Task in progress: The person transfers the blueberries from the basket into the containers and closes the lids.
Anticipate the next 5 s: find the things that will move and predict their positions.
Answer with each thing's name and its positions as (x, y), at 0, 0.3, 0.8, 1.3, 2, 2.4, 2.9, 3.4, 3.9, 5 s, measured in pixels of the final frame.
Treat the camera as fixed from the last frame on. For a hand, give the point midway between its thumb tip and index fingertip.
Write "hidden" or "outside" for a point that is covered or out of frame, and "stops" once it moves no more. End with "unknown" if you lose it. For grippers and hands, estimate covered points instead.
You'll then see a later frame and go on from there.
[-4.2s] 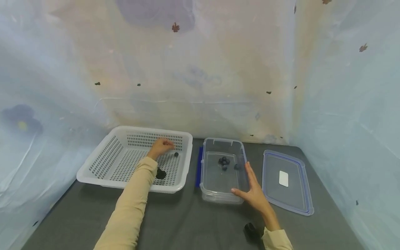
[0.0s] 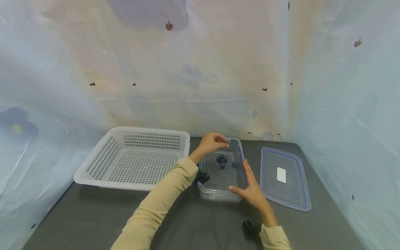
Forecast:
dark blueberry: (228, 142) (230, 145) (229, 148) (230, 154) (230, 161) (231, 163) (231, 164) stops
left hand: (226, 144) (227, 146) (228, 150) (227, 156) (228, 162) (228, 163) (228, 162) (229, 161) (235, 149) (267, 165)
right hand: (235, 174) (235, 174) (235, 175) (235, 175) (235, 174) (235, 175) (235, 175) (235, 175) (249, 165) (302, 168)

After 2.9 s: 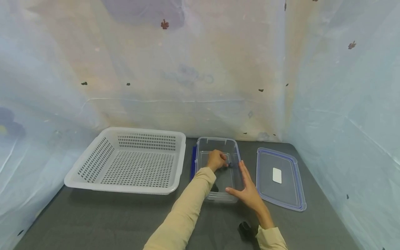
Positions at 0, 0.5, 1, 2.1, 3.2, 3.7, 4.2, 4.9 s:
clear plastic lid with blue rim: (280, 178) (280, 178) (280, 178) (280, 178) (283, 181) (287, 179) (287, 174) (259, 156)
left hand: (224, 163) (226, 161) (231, 149) (263, 166) (260, 181) (263, 182) (261, 175) (231, 157)
right hand: (231, 176) (232, 176) (245, 166) (297, 169) (304, 188) (303, 187) (307, 179) (281, 160)

